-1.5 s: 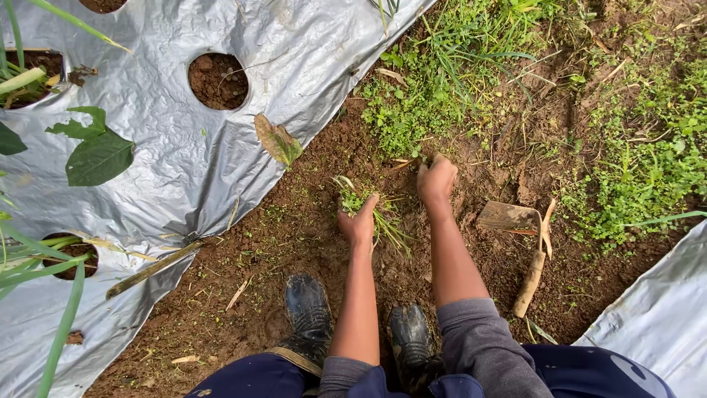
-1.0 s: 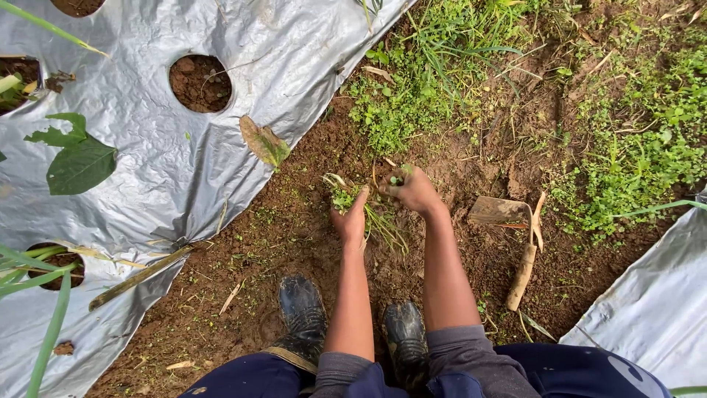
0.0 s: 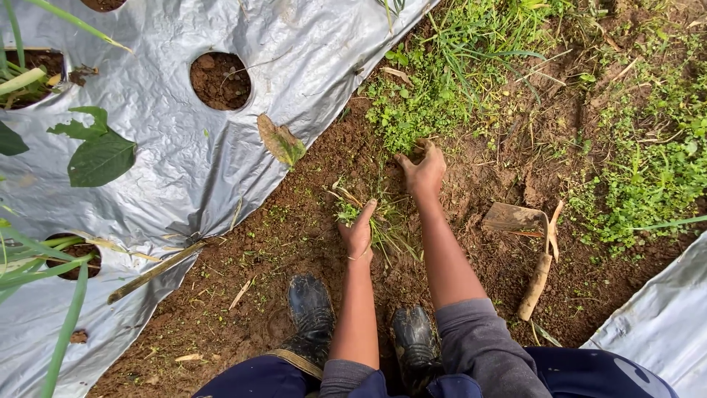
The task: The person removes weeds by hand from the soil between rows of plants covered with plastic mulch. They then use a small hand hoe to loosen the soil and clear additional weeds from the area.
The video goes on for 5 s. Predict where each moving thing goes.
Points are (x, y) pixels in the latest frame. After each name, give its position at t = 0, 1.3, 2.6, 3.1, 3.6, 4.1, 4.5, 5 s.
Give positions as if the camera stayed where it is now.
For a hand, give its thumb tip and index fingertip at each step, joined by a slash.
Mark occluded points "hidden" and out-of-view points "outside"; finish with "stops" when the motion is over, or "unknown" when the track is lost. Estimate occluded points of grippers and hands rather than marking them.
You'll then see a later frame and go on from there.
left hand: (379, 207)/(345, 220) (372, 212)/(341, 227) (382, 212)/(357, 217) (380, 213)/(350, 223) (375, 220)/(350, 218) (373, 218)/(343, 228) (377, 219)/(366, 212) (378, 217)/(364, 211)
right hand: (399, 157)/(417, 144) (408, 174)/(405, 167) (415, 144)/(420, 136) (432, 122)/(445, 118) (428, 144)/(438, 137) (419, 149)/(420, 142) (446, 147)/(469, 147) (420, 146)/(422, 145)

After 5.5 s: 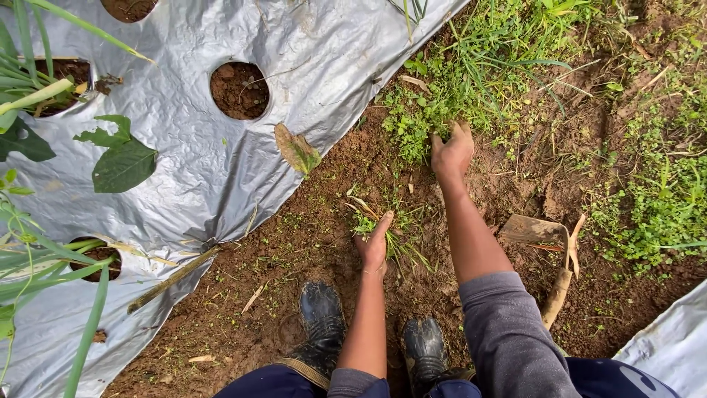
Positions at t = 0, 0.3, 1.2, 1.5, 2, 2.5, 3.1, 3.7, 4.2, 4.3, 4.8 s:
clump of small leafy weeds: hidden hidden hidden hidden (456, 110) (429, 125) (444, 100) (419, 90) (438, 90) (413, 99) (443, 77)
left hand: (391, 226)/(380, 219) (391, 225)/(369, 223) (396, 221)/(380, 218) (395, 220)/(367, 227) (396, 224)/(380, 219) (397, 215)/(363, 230) (397, 216)/(379, 218) (393, 225)/(371, 231) (392, 224)/(371, 229) (393, 226)/(371, 228) (396, 221)/(379, 216)
right hand: (439, 124)/(452, 121) (436, 169)/(437, 163) (443, 135)/(457, 122) (430, 122)/(447, 118) (435, 128)/(443, 119) (418, 138)/(421, 119) (437, 119)/(439, 114) (404, 98)/(420, 92) (433, 101)/(434, 99) (402, 101)/(411, 95) (432, 83)/(448, 83)

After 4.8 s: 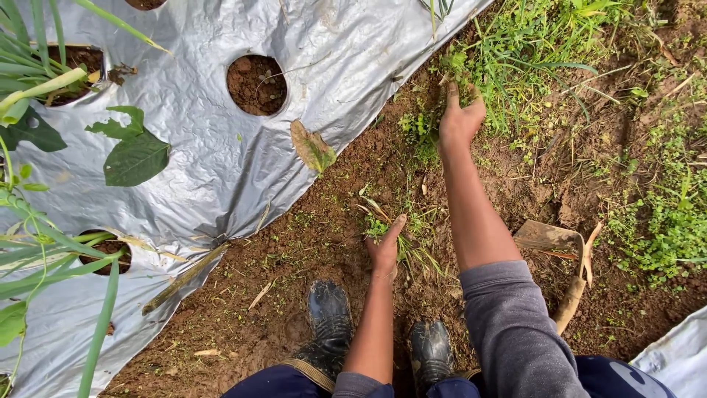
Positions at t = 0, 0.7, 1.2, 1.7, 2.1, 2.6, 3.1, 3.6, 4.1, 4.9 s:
bunch of green weeds: (386, 229) (386, 230) (386, 229) (385, 230) (386, 229) (386, 228) (387, 226) (388, 226) (387, 226) (400, 216)
clump of small leafy weeds: (461, 80) (479, 111) (432, 108) (427, 109) (467, 124) (406, 128) (441, 124) (467, 131) (440, 129) (559, 171)
left hand: (405, 226)/(387, 219) (402, 222)/(367, 238) (405, 232)/(384, 228) (402, 237)/(384, 231) (402, 229)/(379, 227) (401, 237)/(386, 232) (399, 235)/(382, 233) (398, 239)/(386, 232) (400, 237)/(382, 232) (418, 219)/(393, 210)
right hand: (449, 85)/(466, 86) (458, 114)/(462, 112) (429, 123)/(434, 115) (423, 119)/(430, 102) (457, 115)/(466, 129) (398, 131)/(413, 121) (419, 122)/(438, 117) (449, 130)/(476, 135) (443, 129)/(450, 129) (521, 168)/(547, 163)

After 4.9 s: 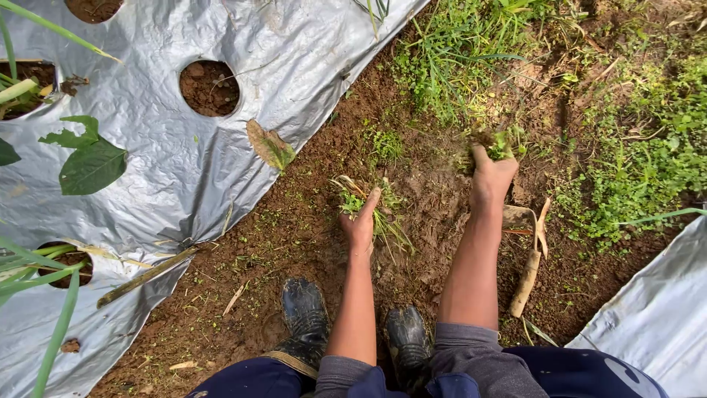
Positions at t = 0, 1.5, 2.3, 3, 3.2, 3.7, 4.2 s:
bunch of green weeds: (362, 203) (381, 186) (349, 214) (358, 217) (355, 214) stops
left hand: (378, 203)/(356, 199) (392, 181)/(358, 199) (366, 192)/(337, 220) (375, 213)/(349, 223) (373, 211)/(348, 227) (373, 209)/(342, 222) (370, 207)/(342, 220)
right hand: (465, 146)/(488, 141) (428, 191)/(424, 157) (388, 105)/(393, 112) (365, 123)/(368, 121) (382, 133)/(385, 133) (403, 127)/(405, 125) (419, 121)/(422, 121)

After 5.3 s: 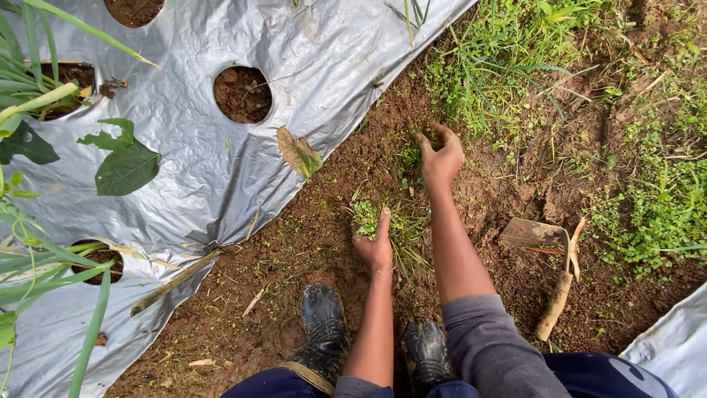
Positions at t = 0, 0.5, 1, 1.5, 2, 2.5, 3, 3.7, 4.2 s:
left hand: (388, 215)/(362, 229) (387, 218)/(362, 230) (391, 218)/(382, 232) (392, 217)/(388, 235) (399, 218)/(389, 231) (399, 218)/(386, 228) (399, 217)/(377, 225) (393, 221)/(377, 230) (393, 220)/(383, 231)
right hand: (418, 137)/(427, 131) (405, 132)/(416, 124) (440, 149)/(440, 145) (446, 144)/(447, 143) (426, 165)/(427, 154) (477, 163)/(479, 161) (419, 166)/(425, 163) (419, 162)/(428, 161) (423, 161)/(424, 153)

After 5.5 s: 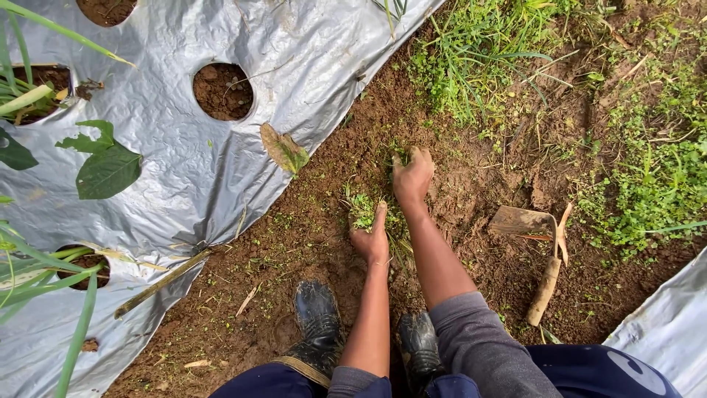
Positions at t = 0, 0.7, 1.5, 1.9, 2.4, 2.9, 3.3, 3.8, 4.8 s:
bunch of green weeds: (368, 212) (370, 214) (371, 214) (380, 212) (377, 213) (366, 216) (369, 215) (394, 202) (400, 143)
left hand: (382, 213)/(369, 219) (383, 210)/(369, 221) (385, 215)/(375, 226) (392, 208)/(391, 222) (392, 218)/(377, 222) (379, 219)/(364, 224) (383, 215)/(373, 225) (404, 207)/(377, 216) (429, 154)/(383, 145)
right hand: (398, 157)/(403, 151) (399, 162)/(405, 152) (429, 158)/(433, 151) (417, 188)/(420, 173) (435, 171)/(442, 161) (395, 153)/(395, 143) (408, 156)/(413, 144) (415, 204)/(421, 195) (552, 95)/(558, 34)

